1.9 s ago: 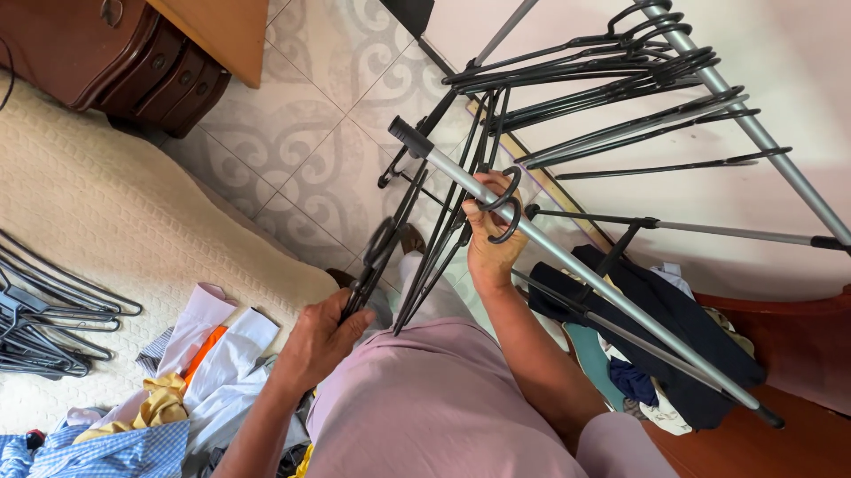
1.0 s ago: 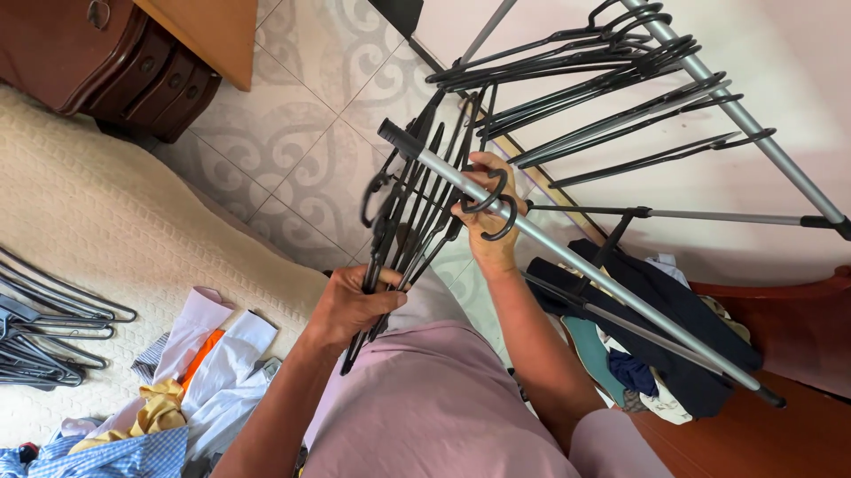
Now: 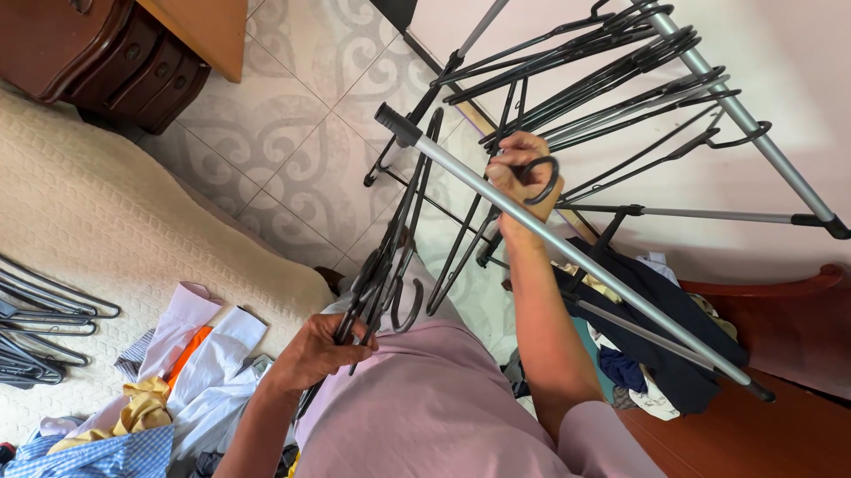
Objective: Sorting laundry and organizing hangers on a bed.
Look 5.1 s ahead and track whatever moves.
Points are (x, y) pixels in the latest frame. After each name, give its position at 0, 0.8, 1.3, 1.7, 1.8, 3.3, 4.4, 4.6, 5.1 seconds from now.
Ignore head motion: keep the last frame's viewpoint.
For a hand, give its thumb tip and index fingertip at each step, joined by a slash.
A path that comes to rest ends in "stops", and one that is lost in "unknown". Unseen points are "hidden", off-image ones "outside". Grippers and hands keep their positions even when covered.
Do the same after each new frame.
small bunch of black hangers: (388, 259) (360, 280) (291, 291) (197, 284) (201, 275) (165, 316) (117, 343) (97, 329) (86, 309)
single black plastic hanger: (481, 212) (448, 216) (400, 257) (386, 287) (372, 288) (168, 293) hidden hidden hidden
left hand: (374, 355)/(374, 344) (360, 351)/(360, 340) (305, 346)/(303, 340) (237, 327)/(243, 321) (239, 319)/(246, 315) (235, 317)/(222, 325) (106, 351)/(170, 339) (169, 351)/(151, 352) (178, 326)/(158, 340)
right hand: (485, 162)/(495, 162) (447, 233)/(437, 220) (410, 289)/(402, 290) (405, 323)/(400, 323) (394, 319)/(389, 320) (153, 310)/(159, 276) (109, 347)/(111, 339) (107, 335)/(112, 331) (108, 336)/(113, 327)

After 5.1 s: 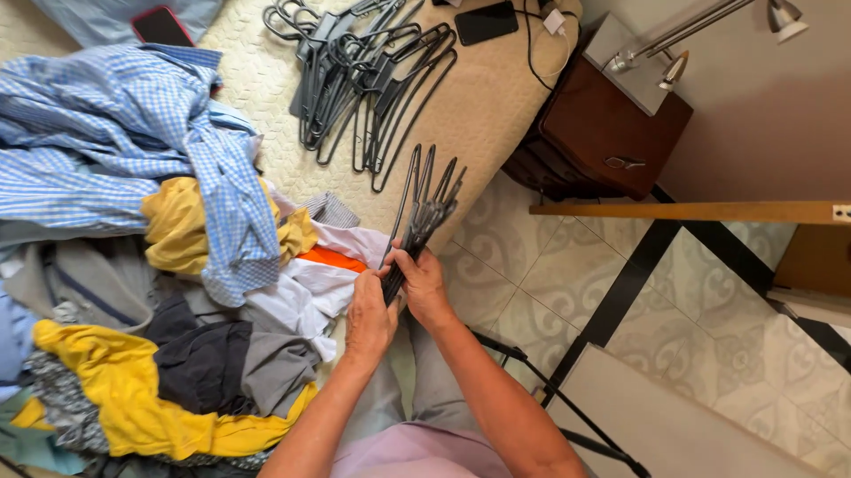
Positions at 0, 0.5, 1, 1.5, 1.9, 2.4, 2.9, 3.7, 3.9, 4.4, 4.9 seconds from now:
small bunch of black hangers: (418, 226) (434, 130) (420, 95) (420, 96) (424, 115) (424, 115) (424, 115) hidden hidden hidden hidden
left hand: (400, 298)/(385, 283) (410, 201)/(398, 194) (402, 147)/(396, 142) (398, 158)/(386, 137) (387, 221)/(380, 203) (376, 277)/(379, 265) (375, 341)/(374, 338) outside outside outside outside
right hand: (397, 251)/(396, 242) (402, 159)/(399, 167) (392, 144)/(407, 124) (411, 157)/(416, 138) (426, 251)/(434, 243) (429, 377)/(430, 377) (487, 440)/(481, 436) outside outside outside outside

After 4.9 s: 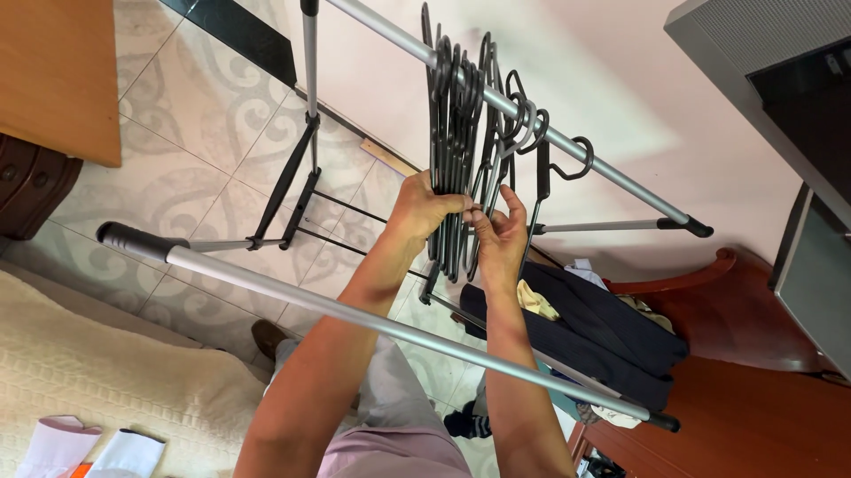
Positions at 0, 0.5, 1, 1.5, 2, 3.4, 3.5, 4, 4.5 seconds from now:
large bunch of black hangers: (452, 146) (412, 146) (381, 155) (376, 161) (376, 156) (379, 156) (376, 160) (373, 166) (358, 257)
left hand: (468, 202)/(461, 191) (433, 197)/(427, 186) (406, 214)/(401, 197) (407, 214)/(399, 204) (370, 179)/(379, 199) (377, 219)/(373, 218) (382, 217)/(384, 209) (375, 215)/(371, 214) (392, 333)/(376, 305)
right hand: (478, 215)/(506, 193) (481, 207)/(499, 186) (480, 213)/(500, 193) (408, 212)/(402, 191) (373, 174)/(370, 176) (407, 170)/(383, 165) (401, 171)/(378, 167) (393, 184)/(375, 174) (360, 298)/(346, 286)

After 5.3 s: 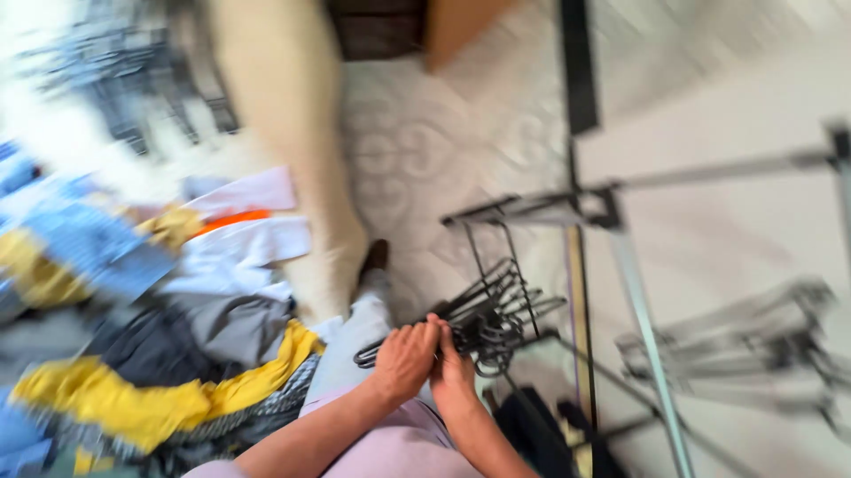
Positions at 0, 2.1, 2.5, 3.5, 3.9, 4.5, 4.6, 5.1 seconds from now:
large bunch of black hangers: (472, 319) hidden hidden outside stops
right hand: (443, 326)/(435, 320) (278, 157)/(269, 122) (291, 156)/(280, 129) (342, 208)/(339, 190) (394, 247)/(392, 233) (536, 367)/(535, 361) (589, 408)/(593, 404) (694, 415)/(724, 412)

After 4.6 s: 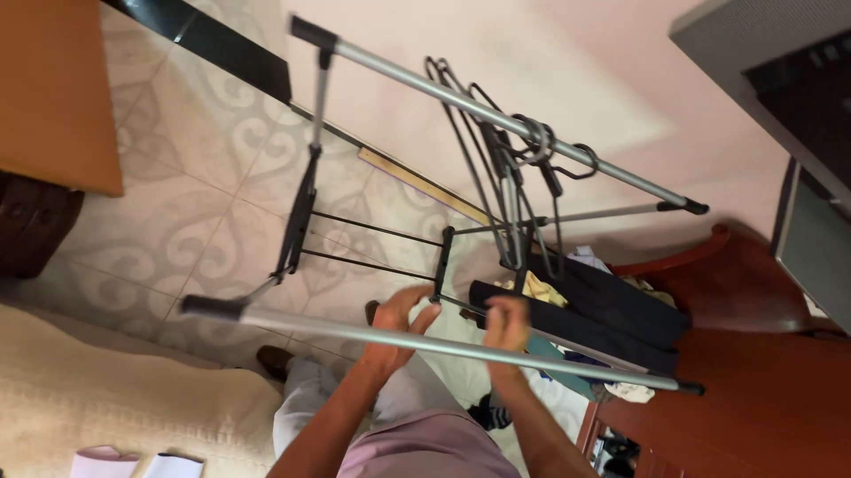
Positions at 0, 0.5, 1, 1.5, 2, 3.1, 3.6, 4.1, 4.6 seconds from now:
bunch of black and grey hangers: (505, 166) (504, 161) (501, 167) (495, 162) (405, 300) (199, 419) outside outside outside
left hand: (442, 308)/(434, 290) (541, 217)/(497, 190) (518, 216)/(503, 218) (516, 222)/(508, 219) (415, 344)/(405, 346) (244, 460)/(245, 458) outside outside outside
right hand: (495, 307)/(494, 301) (539, 241)/(551, 215) (528, 239)/(525, 216) (534, 269)/(532, 250) (441, 338)/(436, 317) (227, 424)/(232, 420) outside outside (98, 448)/(50, 442)

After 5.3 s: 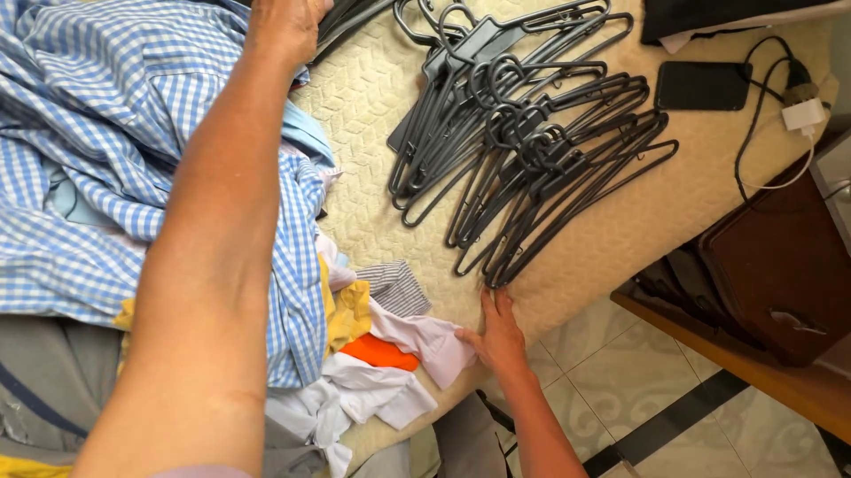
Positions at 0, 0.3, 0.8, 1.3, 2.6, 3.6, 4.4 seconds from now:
bunch of black and grey hangers: (343, 20) (359, 24) (399, 15) stops
left hand: outside/(321, 18) (330, 25)/(309, 8) (381, 230)/(385, 221) outside outside outside outside
right hand: (457, 332)/(486, 285) (458, 331)/(488, 284) (468, 327)/(493, 277) (484, 370)/(501, 328) outside outside (192, 477)/(195, 449)

